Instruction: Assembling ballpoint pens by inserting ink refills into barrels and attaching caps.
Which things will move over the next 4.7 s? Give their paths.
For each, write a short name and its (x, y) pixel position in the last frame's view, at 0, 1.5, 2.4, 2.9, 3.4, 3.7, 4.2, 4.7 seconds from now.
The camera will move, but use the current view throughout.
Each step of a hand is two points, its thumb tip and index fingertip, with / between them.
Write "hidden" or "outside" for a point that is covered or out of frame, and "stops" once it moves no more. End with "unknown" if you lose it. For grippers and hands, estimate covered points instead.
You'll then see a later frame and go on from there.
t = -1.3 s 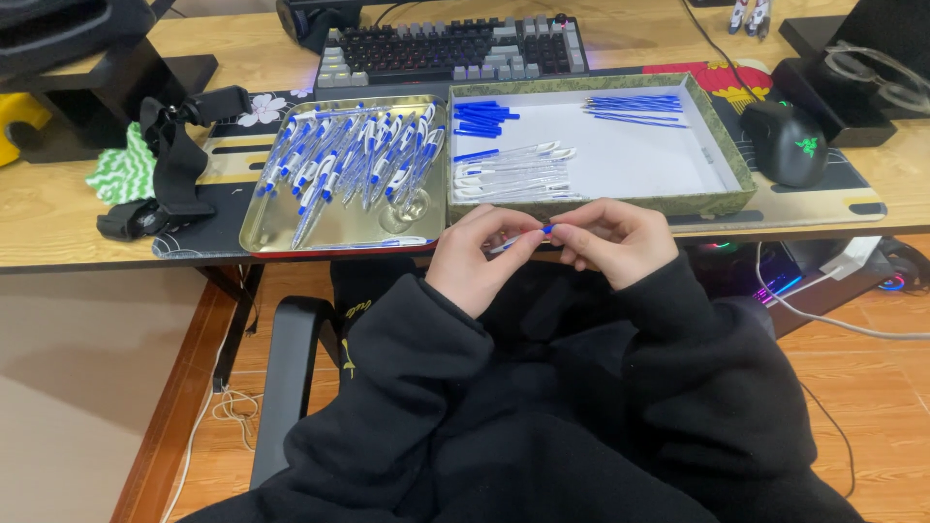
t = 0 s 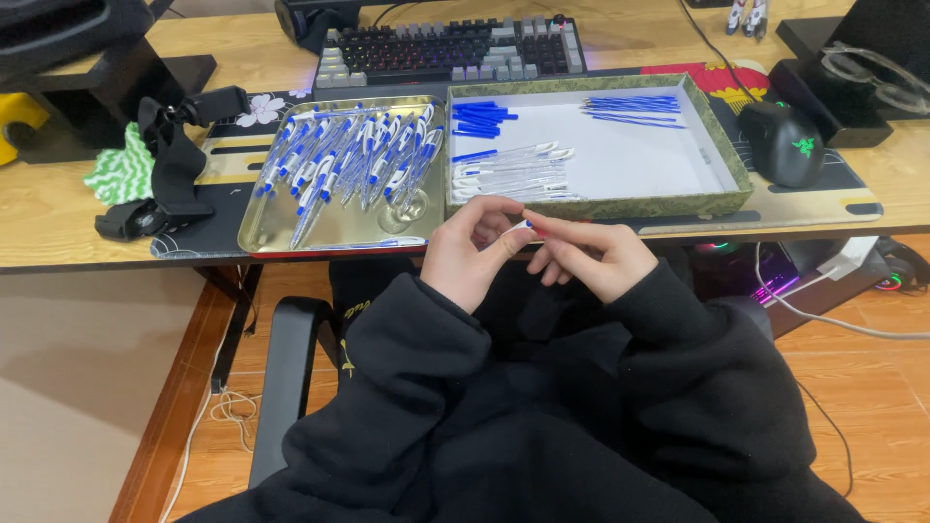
clear ballpoint pen with blue cap: (513, 234) (518, 230) (493, 227) (468, 195) (322, 134) hidden hidden hidden
left hand: (536, 231)/(521, 209) (533, 230)/(526, 211) (515, 214)/(512, 242) (478, 193)/(486, 184) (329, 150)/(321, 130) (334, 152)/(315, 126) (485, 209)/(482, 185) (530, 172)/(511, 156)
right hand: (554, 243)/(530, 215) (559, 235)/(539, 214) (555, 236)/(533, 231) (555, 240)/(533, 237) (551, 243)/(528, 238) (547, 242)/(524, 240) (551, 241)/(527, 237) (544, 243)/(520, 242)

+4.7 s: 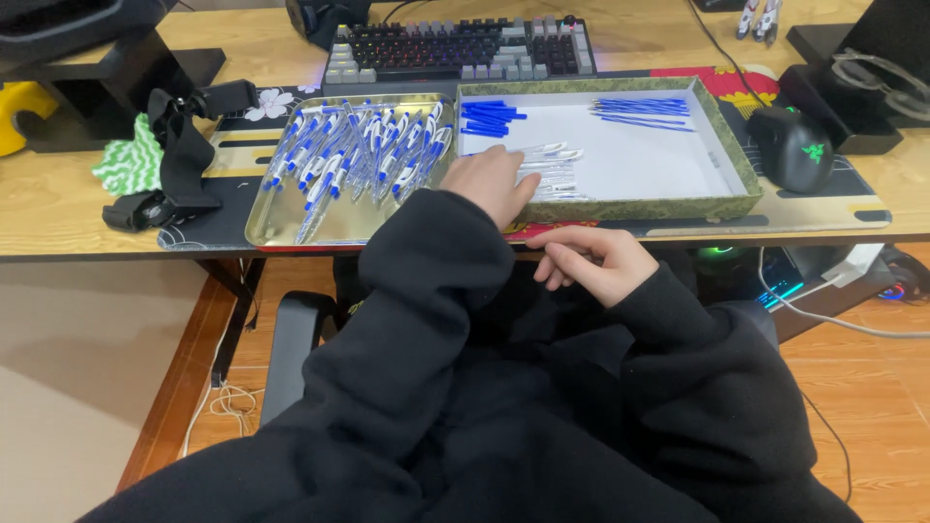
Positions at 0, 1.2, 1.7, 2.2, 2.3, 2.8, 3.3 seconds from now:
left hand: (538, 173)/(519, 157) (499, 181)/(509, 167) (479, 174)/(485, 163) (499, 175)/(499, 168) (496, 178)/(488, 175) (520, 162)/(524, 149) (496, 165)/(499, 152)
right hand: (552, 245)/(527, 243) (657, 153)/(666, 149) (745, 173)/(743, 164) (863, 182)/(836, 185) (780, 186)/(752, 191) (731, 187)/(706, 183) (706, 185)/(699, 175)

